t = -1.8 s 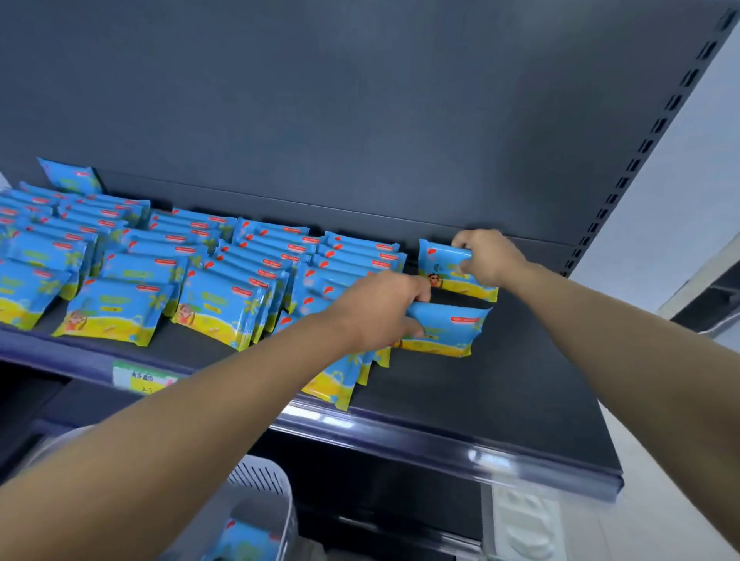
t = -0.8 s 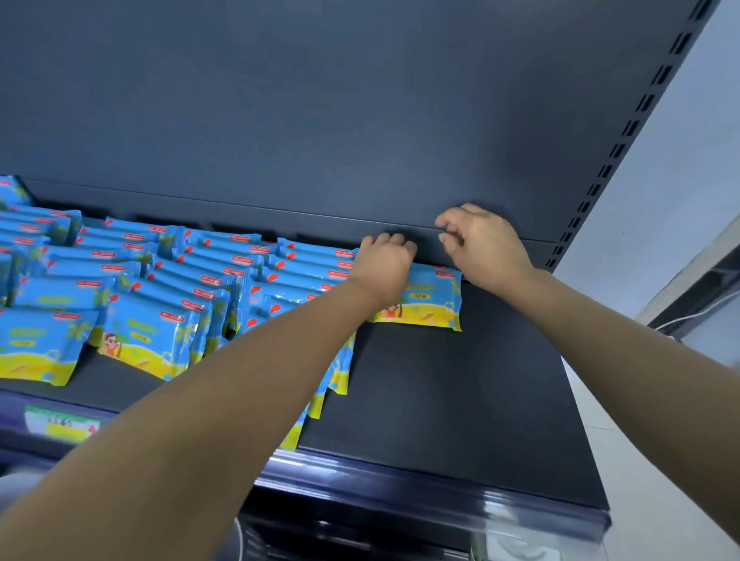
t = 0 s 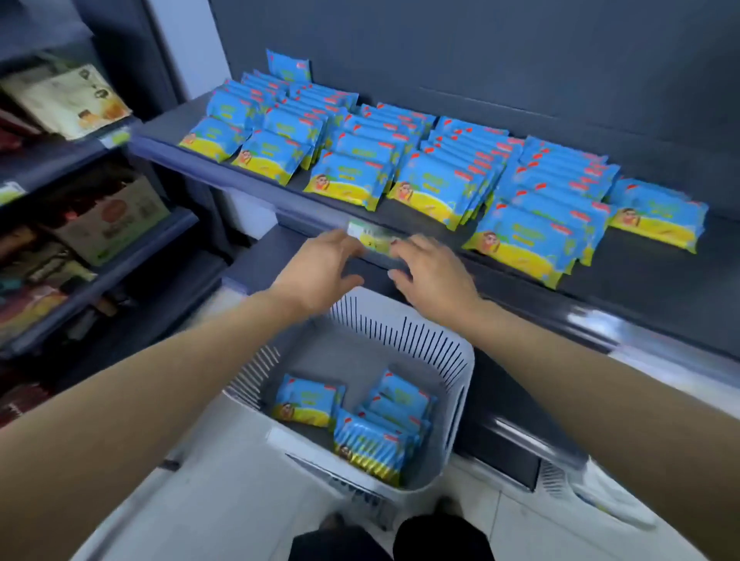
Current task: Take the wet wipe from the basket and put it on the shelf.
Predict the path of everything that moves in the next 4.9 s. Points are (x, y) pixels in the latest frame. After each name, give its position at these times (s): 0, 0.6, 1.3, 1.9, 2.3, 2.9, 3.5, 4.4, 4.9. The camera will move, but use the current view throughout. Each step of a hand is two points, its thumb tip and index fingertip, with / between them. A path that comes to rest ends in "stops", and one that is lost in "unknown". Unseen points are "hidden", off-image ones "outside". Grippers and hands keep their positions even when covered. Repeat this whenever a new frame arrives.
blue and yellow wet wipe pack: (377, 428) (361, 443) (377, 353) (410, 272) (621, 193) (683, 228) (664, 211) stops
blue and yellow wet wipe pack: (306, 400) (306, 400) (307, 408) (347, 330) (541, 241) (704, 246) (658, 233) stops
left hand: (358, 277)/(358, 251) (302, 376)/(313, 357) (299, 404)/(311, 378) (338, 328)/(348, 312) (502, 246)/(507, 217) (668, 243)/(682, 215) (659, 225)/(657, 199) (438, 248)/(442, 217) (326, 356)/(336, 333)
right hand: (393, 267)/(394, 255) (361, 438)/(367, 429) (391, 351)/(394, 327) (427, 272)/(424, 251) (658, 202)/(653, 173) (683, 229)/(716, 218) (705, 189)/(699, 185) (479, 230)/(481, 212) (367, 422)/(370, 419)

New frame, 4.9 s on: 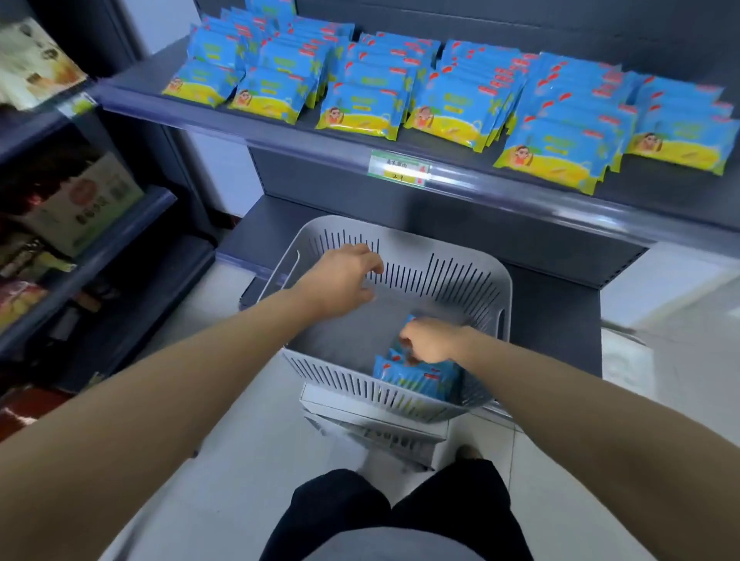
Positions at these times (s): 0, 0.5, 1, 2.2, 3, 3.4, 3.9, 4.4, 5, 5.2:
blue and yellow wet wipe pack: (414, 379) (416, 378) (456, 262) (711, 156) (682, 120) (688, 125) (688, 125) (688, 125) hidden hidden
blue and yellow wet wipe pack: (423, 368) (417, 375) (412, 382) (704, 155) (675, 155) stops
blue and yellow wet wipe pack: (428, 357) (428, 357) (428, 357) (428, 357) (428, 357) (428, 357) (428, 357) (428, 357) (418, 371) (386, 340)
left hand: (373, 287)/(377, 265) (371, 315)/(375, 298) (398, 367)/(404, 348) (654, 162)/(662, 120) (672, 140)/(666, 117) (678, 121)/(684, 84) (484, 160)/(481, 137) (412, 307)/(414, 286) (405, 362)/(405, 349) (384, 326)/(389, 320)
right hand: (411, 356)/(413, 354) (417, 362)/(419, 358) (469, 261)/(467, 245) outside/(734, 135) (700, 111)/(703, 98) (734, 58)/(726, 53) (536, 113)/(534, 105) (446, 268)/(445, 265) (449, 306)/(452, 308) (443, 323)/(444, 317)

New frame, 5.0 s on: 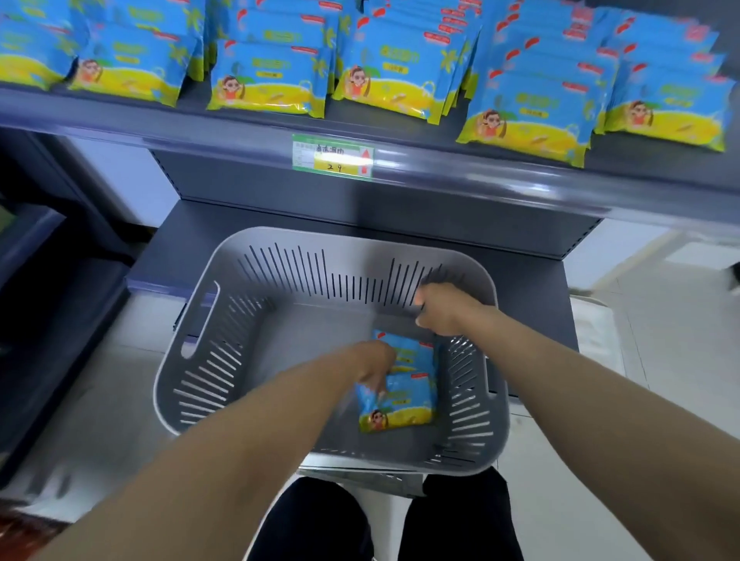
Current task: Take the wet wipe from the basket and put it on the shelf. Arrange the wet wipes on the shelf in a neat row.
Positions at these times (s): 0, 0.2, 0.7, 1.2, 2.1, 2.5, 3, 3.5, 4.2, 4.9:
blue and yellow wet wipe pack: (397, 401) (353, 374) (305, 367) (450, 194) (723, 101) (702, 112) (691, 121) (691, 121) (691, 121) hidden
blue and yellow wet wipe pack: (406, 354) (406, 354) (389, 350) (552, 155) (680, 107) (685, 96) (685, 96) hidden hidden hidden
left hand: (379, 392)/(377, 374) (348, 356)/(352, 345) (289, 349)/(302, 340) (419, 170)/(428, 159) (684, 84)/(679, 77) (692, 96)/(682, 78) (666, 58)/(668, 9) outside outside outside
right hand: (421, 317)/(425, 318) (417, 336)/(416, 327) (393, 364)/(398, 344) (540, 169)/(537, 120) (679, 107)/(691, 67) (731, 48)/(714, 29) outside outside outside outside

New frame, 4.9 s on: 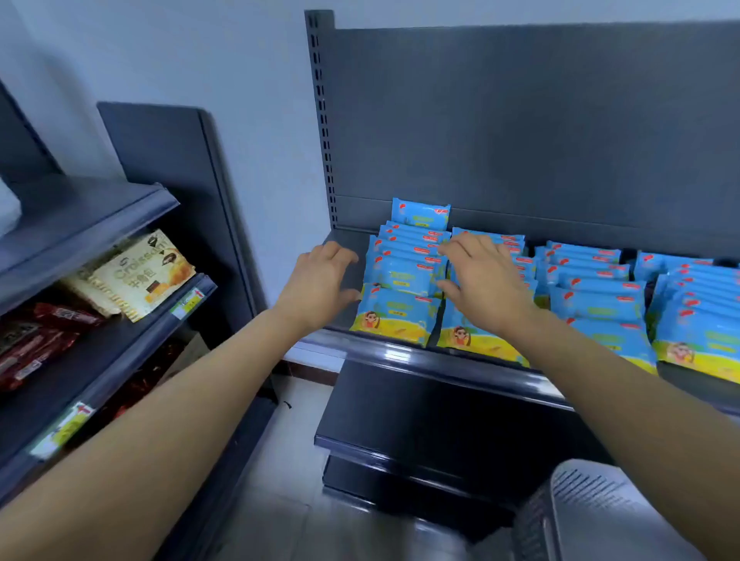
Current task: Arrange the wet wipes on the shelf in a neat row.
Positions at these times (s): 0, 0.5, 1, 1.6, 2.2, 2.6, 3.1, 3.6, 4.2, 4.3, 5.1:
bunch of blue wet wipe packs: (402, 281) (403, 285) (403, 271) (408, 277) (403, 273) (401, 259) (401, 247) stops
blue and yellow wet wipe pack: (420, 214) (420, 214) (420, 214) (420, 214) (420, 214) (405, 209) (418, 209) (405, 205) (399, 204) stops
left hand: (358, 290)/(353, 255) (384, 327)/(391, 286) (382, 284)/(380, 260) (392, 290)/(403, 241) (381, 282)/(393, 237) (382, 269)/(384, 225) (384, 262)/(385, 198) (386, 260)/(386, 204) (383, 257)/(385, 211) (383, 256)/(383, 210) (385, 262)/(379, 201)
right hand: (441, 279)/(440, 245) (439, 280)/(442, 248) (423, 249)/(429, 225) (392, 241)/(417, 242) (389, 242)/(410, 247) (396, 228)/(407, 221) (435, 213)/(443, 212) (415, 204)/(420, 204) (430, 204)/(428, 207) (430, 209)/(429, 207) (421, 223)/(418, 222)

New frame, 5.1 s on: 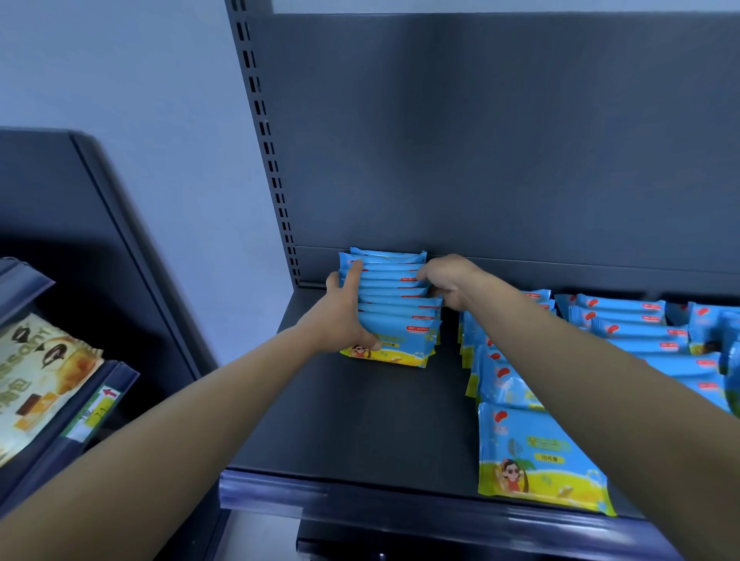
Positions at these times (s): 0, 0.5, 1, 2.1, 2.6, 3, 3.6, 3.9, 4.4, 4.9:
left hand: (379, 347)/(360, 258) (378, 346)/(346, 264) (377, 339)/(344, 264) (372, 343)/(351, 264) (378, 348)/(350, 260) (378, 336)/(349, 254) (381, 347)/(377, 262) (385, 339)/(380, 268) (397, 337)/(390, 272) (400, 338)/(389, 272)
right hand: (419, 282)/(413, 279) (419, 276)/(405, 276) (430, 268)/(419, 263) (424, 272)/(418, 273) (435, 257)/(428, 255) (418, 263)/(412, 256) (445, 244)/(435, 245) (472, 254)/(462, 256) (486, 265)/(475, 265) (433, 317)/(427, 317)

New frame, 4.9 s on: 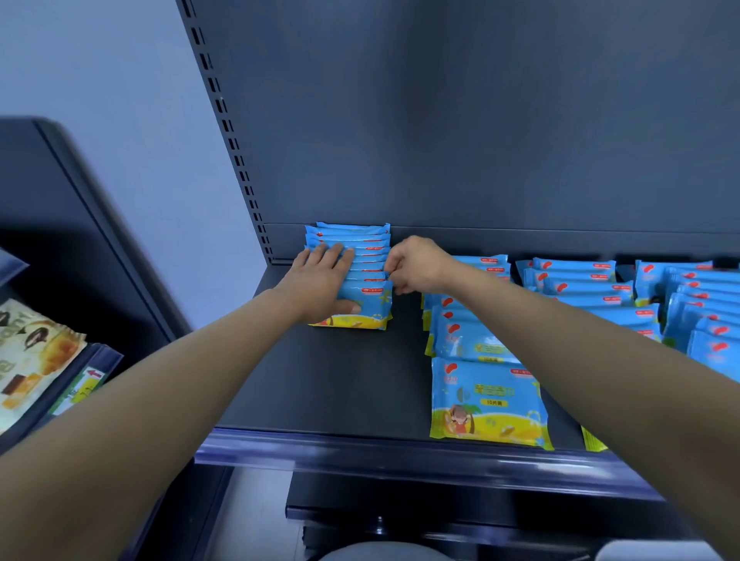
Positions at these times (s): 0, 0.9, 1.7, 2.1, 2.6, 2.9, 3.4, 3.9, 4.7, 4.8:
bunch of blue wet wipe packs: (468, 318) (485, 310) (474, 291) (457, 269) (456, 271) (460, 271) stops
blue and yellow wet wipe pack: (489, 403) (492, 404) (480, 376) (472, 344) (472, 344) (472, 344) (472, 344) (472, 344) (470, 352) (469, 353)
left hand: (362, 304)/(351, 243) (482, 397)/(484, 307) (460, 372)/(444, 295) (440, 303)/(437, 254) (443, 304)/(429, 243) (451, 300)/(405, 223) (452, 297)/(412, 229) (443, 292)/(412, 230) (448, 362)/(437, 329) (447, 369)/(436, 330)
right hand: (393, 283)/(386, 282) (456, 284)/(467, 268) (458, 277)/(456, 257) (470, 236)/(472, 230) (462, 238)/(469, 250) (470, 237)/(463, 248) (476, 231)/(472, 247) (477, 236)/(480, 249) (472, 242)/(490, 221) (467, 255)/(483, 227)

